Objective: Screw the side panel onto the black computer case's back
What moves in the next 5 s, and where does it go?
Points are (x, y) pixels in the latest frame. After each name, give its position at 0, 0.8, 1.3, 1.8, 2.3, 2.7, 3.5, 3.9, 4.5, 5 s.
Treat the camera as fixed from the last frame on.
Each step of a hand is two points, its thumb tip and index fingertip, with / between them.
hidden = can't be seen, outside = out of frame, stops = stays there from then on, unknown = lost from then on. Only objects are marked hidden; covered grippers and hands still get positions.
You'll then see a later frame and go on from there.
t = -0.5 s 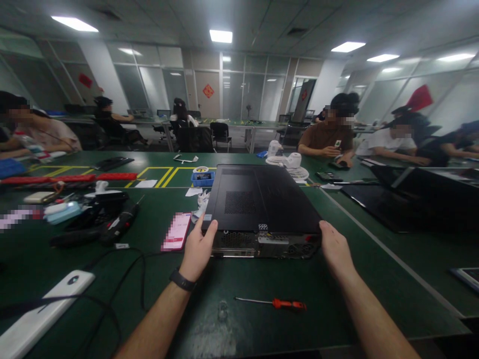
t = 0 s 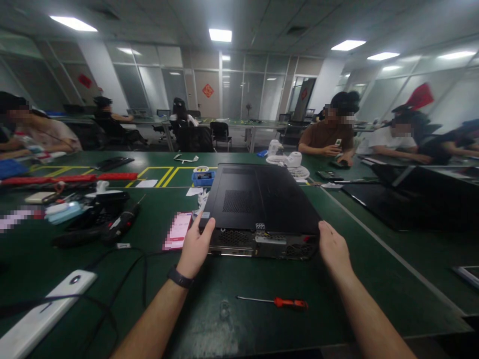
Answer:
left hand: (213, 218)/(211, 207) (214, 218)/(212, 207) (216, 218)/(214, 208) (216, 219)/(213, 208) (215, 221)/(211, 212) (204, 231)/(202, 225) (235, 303)/(232, 303) (245, 285)/(243, 287) (263, 276)/(263, 269) (253, 261)/(252, 255)
right hand: (321, 222)/(315, 221) (320, 221)/(315, 220) (321, 218)/(315, 219) (337, 238)/(328, 234) (284, 302)/(281, 288) (277, 304)/(274, 298) (277, 299)/(275, 293) (282, 294)/(279, 291) (283, 295)/(280, 292) (285, 299)/(281, 299)

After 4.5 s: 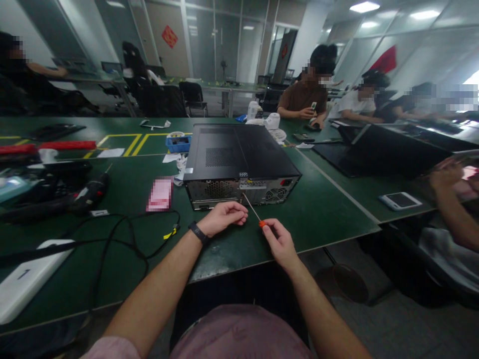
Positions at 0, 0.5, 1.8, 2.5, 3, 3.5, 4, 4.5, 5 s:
orange and black screwdriver: (262, 224) (262, 227) (257, 229) (248, 225) (246, 219) (244, 218) (242, 215) (242, 210) (244, 211)
small metal screw: hidden (240, 200) (240, 201) (240, 186) (239, 182) (238, 182) hidden hidden hidden
left hand: (248, 215)/(247, 212) (238, 204)/(237, 201) (240, 201)/(241, 199) (239, 188)/(241, 187) (238, 184)/(241, 183) (238, 185)/(240, 184) (240, 194)/(248, 197) (243, 205)/(245, 209) (245, 205)/(243, 210)
right hand: (264, 226)/(261, 226) (265, 229)/(262, 231) (259, 232)/(256, 233) (249, 225)/(248, 233) (247, 219)/(247, 230) (245, 217)/(245, 229) (243, 213)/(242, 225) (244, 206)/(244, 228) (261, 139)/(261, 154)

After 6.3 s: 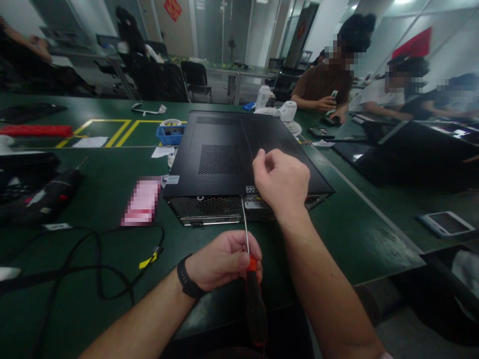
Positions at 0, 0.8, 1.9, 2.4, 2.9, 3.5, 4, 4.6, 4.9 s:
orange and black screwdriver: (251, 264) (249, 265) (250, 264) (248, 267) (247, 266) (249, 272) (242, 272) stops
left hand: (248, 258)/(254, 258) (246, 258)/(252, 257) (248, 258)/(256, 261) (246, 258)/(252, 259) (244, 259)/(250, 259) (248, 266)/(252, 267) (242, 264)/(244, 266) (242, 261)/(245, 263) (242, 258)/(245, 260)
right hand: (261, 152)/(263, 168) (264, 155)/(266, 173) (261, 159)/(264, 175) (257, 167)/(261, 176) (242, 197)/(250, 178) (242, 196)/(251, 183) stops

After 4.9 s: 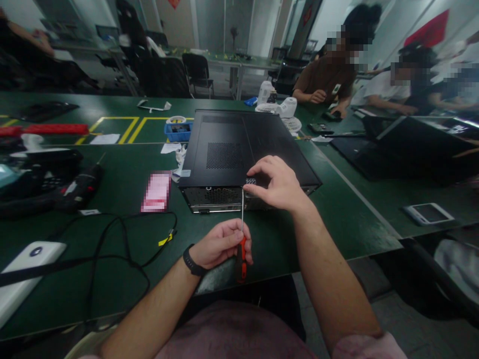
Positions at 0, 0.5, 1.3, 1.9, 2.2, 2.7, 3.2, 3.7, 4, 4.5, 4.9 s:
orange and black screwdriver: (242, 242) (243, 240) (243, 240) (243, 242) (243, 241) (243, 240) (246, 240) (254, 240) (255, 236) (262, 234) (261, 234)
left hand: (243, 234)/(246, 237) (243, 233)/(246, 236) (244, 233)/(247, 236) (244, 234)/(247, 237) (243, 233)/(246, 236) (244, 231)/(247, 235) (245, 229)/(251, 233) (256, 231)/(257, 234) (233, 206)/(226, 209) (203, 171)/(187, 157) (204, 172)/(193, 156)
right hand: (244, 187)/(250, 177) (245, 185)/(250, 177) (249, 178)/(253, 175) (248, 179)/(253, 176) (249, 180)/(253, 177) (248, 179)/(253, 176) (252, 244)/(261, 204) (246, 270)/(244, 252) (250, 258)/(251, 242) (262, 249)/(265, 242) (259, 249)/(262, 240)

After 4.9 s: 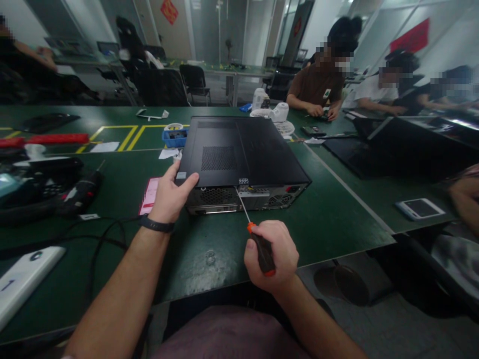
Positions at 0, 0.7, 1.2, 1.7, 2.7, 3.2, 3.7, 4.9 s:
black computer case: (240, 161) (253, 161) (261, 160) (262, 161) (260, 161) (257, 165) (261, 168) (262, 167)
orange and black screwdriver: (251, 228) (282, 225) (285, 223) (287, 227) (336, 172) (339, 189) (345, 195) (344, 191)
right hand: (251, 243)/(252, 234) (280, 237)/(280, 228) (285, 234)/(287, 222) (288, 238)/(289, 227) (323, 162)/(330, 167) (328, 178)/(332, 182) (335, 182)/(339, 186) (335, 181)/(338, 183)

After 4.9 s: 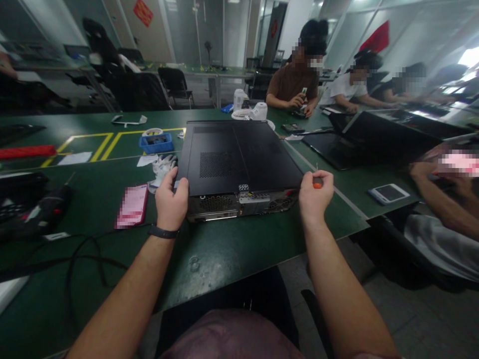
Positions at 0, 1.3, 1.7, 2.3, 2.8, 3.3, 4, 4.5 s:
orange and black screwdriver: (317, 183) (256, 247) (258, 242) (256, 239) stops
right hand: (309, 174)/(312, 176) (265, 276)/(262, 254) (262, 264)/(259, 250) (260, 261)/(257, 246) (257, 259)/(256, 248) (257, 256)/(250, 248) (260, 256)/(261, 249) (262, 254)/(263, 250)

